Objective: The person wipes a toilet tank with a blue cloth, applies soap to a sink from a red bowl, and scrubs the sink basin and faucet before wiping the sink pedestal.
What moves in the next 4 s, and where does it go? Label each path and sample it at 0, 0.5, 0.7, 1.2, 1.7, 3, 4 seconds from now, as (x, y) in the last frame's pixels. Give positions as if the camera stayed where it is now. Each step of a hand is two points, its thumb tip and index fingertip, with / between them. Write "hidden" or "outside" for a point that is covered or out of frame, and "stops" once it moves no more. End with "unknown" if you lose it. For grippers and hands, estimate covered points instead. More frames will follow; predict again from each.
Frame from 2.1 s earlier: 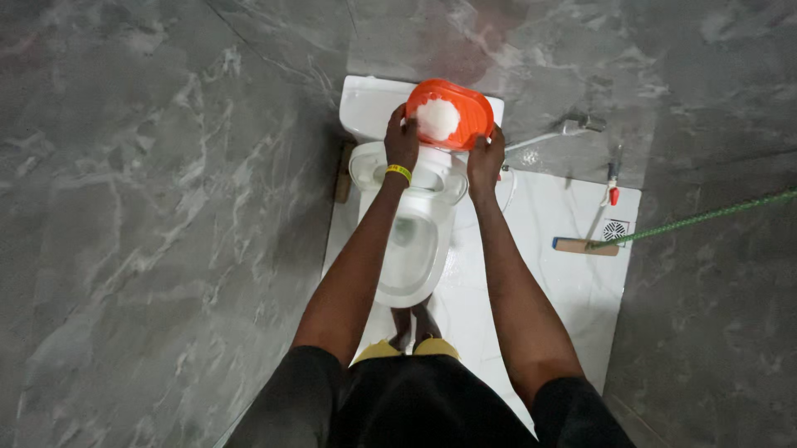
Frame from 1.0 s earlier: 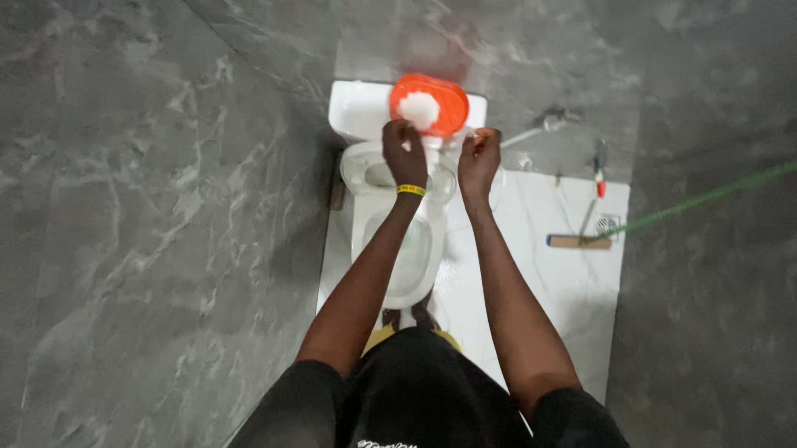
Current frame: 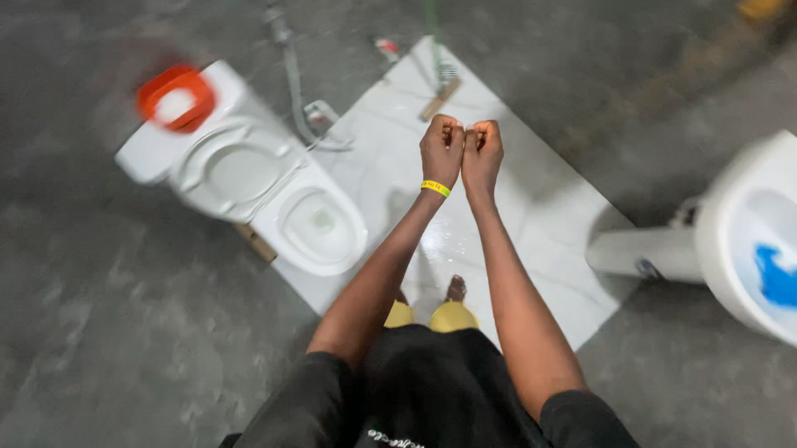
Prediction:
blue cloth: (777, 277) (777, 277) (777, 277) (777, 277) (765, 274) (751, 268) (744, 259)
left hand: (457, 125)/(455, 129) (698, 207)/(691, 208) (781, 246)/(770, 245) (781, 293)/(784, 287) (751, 276)/(770, 269) (718, 280)/(735, 265) (702, 266)/(715, 259)
right hand: (471, 129)/(471, 134) (700, 214)/(697, 216) (768, 253)/(767, 256) (792, 295)/outside (759, 286)/(777, 273) (739, 279)/(755, 269) (723, 265)/(735, 254)

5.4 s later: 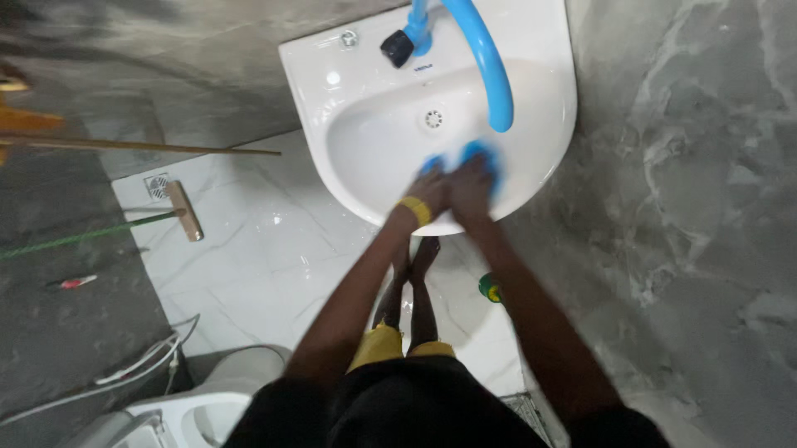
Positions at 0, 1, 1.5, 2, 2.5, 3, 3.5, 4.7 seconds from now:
blue cloth: (467, 164) (414, 182) (408, 191) (355, 177) (332, 156) (317, 99) (341, 54) (353, 43)
left hand: (447, 201)/(453, 184) (413, 206)/(415, 197) (405, 213)/(399, 195) (361, 216)/(347, 186) (333, 188)/(321, 161) (324, 125)/(304, 107) (358, 87)/(328, 63) (378, 83)/(338, 50)
right hand: (456, 180)/(469, 158) (411, 208)/(407, 199) (410, 215)/(405, 207) (368, 210)/(352, 182) (328, 197)/(327, 156) (310, 126)/(302, 91) (344, 86)/(340, 51) (341, 93)/(334, 60)

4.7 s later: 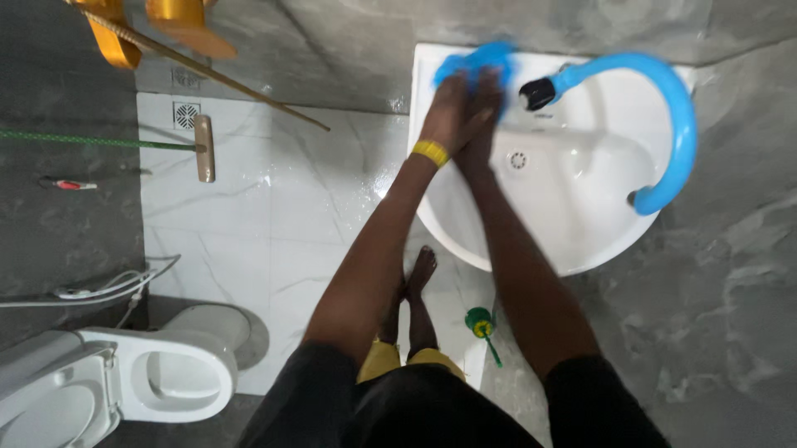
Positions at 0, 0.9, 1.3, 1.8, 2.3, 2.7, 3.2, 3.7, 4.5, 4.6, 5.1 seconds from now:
blue cloth: (479, 66) (429, 151) (456, 226) (558, 204) (577, 198) (485, 160) (532, 157) (642, 213) (651, 106) (649, 101) (643, 114)
left hand: (489, 113)/(464, 67) (441, 180)/(401, 143) (500, 259)/(465, 228) (567, 230)/(547, 217) (563, 228)/(581, 217) (469, 197)/(468, 170) (522, 179)/(534, 153) (593, 243)/(610, 228) (575, 158)/(572, 139) (590, 141)/(600, 125) (596, 148)/(609, 122)
right hand: (443, 105)/(452, 74) (401, 192)/(429, 152) (463, 253)/(471, 226) (524, 218)/(541, 203) (559, 218)/(578, 199) (479, 199)/(491, 169) (553, 174)/(554, 156) (610, 237)/(638, 214) (620, 127)/(653, 103) (613, 120)/(639, 95) (615, 130)/(653, 110)

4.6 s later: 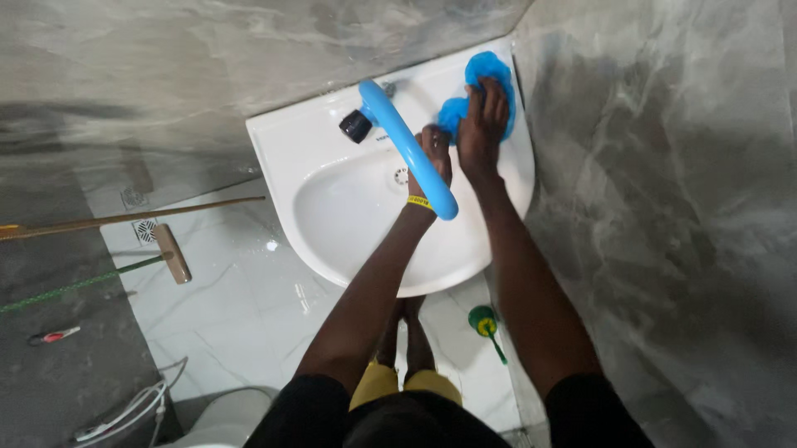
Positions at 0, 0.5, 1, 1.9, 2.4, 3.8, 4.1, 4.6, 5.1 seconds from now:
blue cloth: (481, 90) (485, 101) (473, 97) (411, 205) (484, 167) (466, 157) (397, 242) (502, 200) (360, 243)
left hand: (444, 147)/(445, 129) (461, 146)/(458, 121) (455, 134)/(449, 104) (412, 234)/(409, 210) (475, 214)/(475, 182) (464, 191)/(465, 172) (384, 266)/(382, 264) (483, 226)/(488, 222) (356, 245)/(352, 239)
right hand: (466, 115)/(473, 86) (471, 124)/(490, 96) (462, 120)/(470, 96) (408, 231)/(406, 206) (473, 207)/(473, 183) (465, 188)/(461, 169) (391, 264)/(390, 245) (487, 236)/(488, 221) (373, 256)/(359, 243)

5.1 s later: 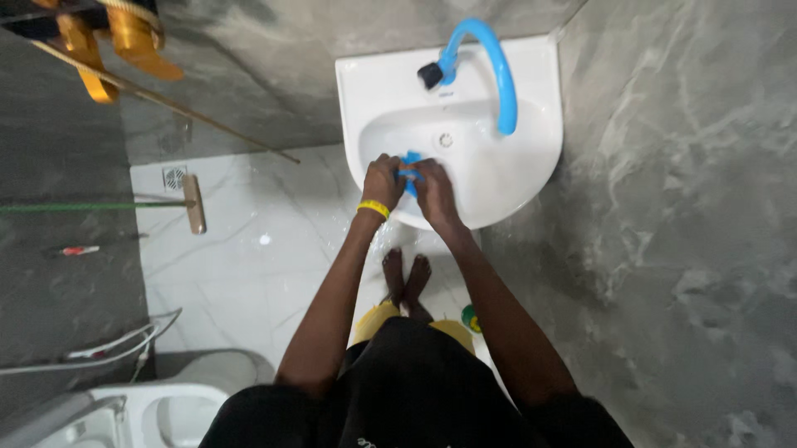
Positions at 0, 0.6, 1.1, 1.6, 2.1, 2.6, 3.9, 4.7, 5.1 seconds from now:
blue cloth: (410, 172) (493, 42) (492, 22) (482, 24) (502, 54) (496, 47) hidden (448, 71) (438, 78)
left hand: (404, 175)/(402, 169) (481, 79)/(484, 54) (478, 62)/(487, 25) (472, 46)/(481, 6) (495, 94)/(514, 55) (483, 53)/(485, 24) (422, 46)/(422, 45) (434, 60)/(438, 47) (419, 67)/(423, 60)
right hand: (420, 183)/(411, 168) (500, 81)/(493, 43) (495, 54)/(504, 3) (487, 46)/outside (513, 74)/(519, 46) (494, 65)/(511, 31) (427, 56)/(439, 35) (457, 63)/(462, 60) (432, 80)/(433, 74)

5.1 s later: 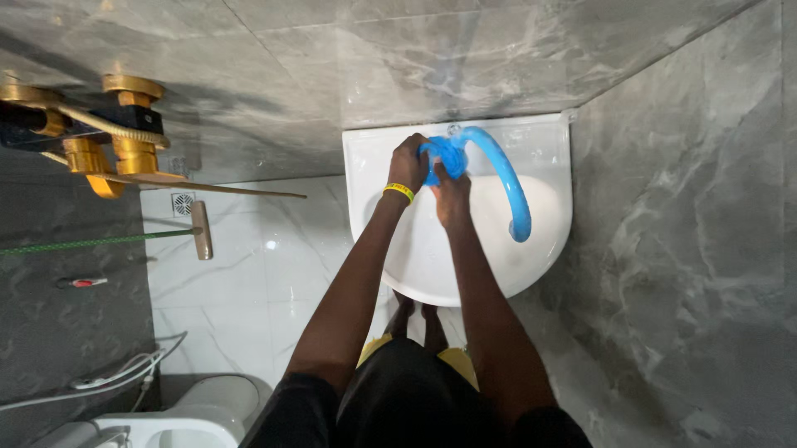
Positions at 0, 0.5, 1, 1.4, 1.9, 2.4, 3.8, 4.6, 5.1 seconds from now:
blue cloth: (445, 158) (450, 160) (509, 166) (484, 134) (508, 147) (519, 132) (519, 226) (452, 197) (483, 211)
left hand: (425, 148)/(430, 140) (430, 165)/(426, 160) (482, 199)/(481, 181) (480, 182)/(482, 156) (488, 184)/(495, 155) (511, 149)/(517, 136) (499, 245)/(504, 237) (448, 229)/(451, 201) (472, 244)/(478, 222)
right hand: (438, 161)/(439, 151) (467, 163)/(481, 141) (504, 175)/(522, 157) (493, 154)/(499, 141) (508, 161)/(522, 144) (507, 161)/(526, 133) (498, 257)/(503, 237) (449, 224)/(454, 195) (482, 241)/(493, 218)

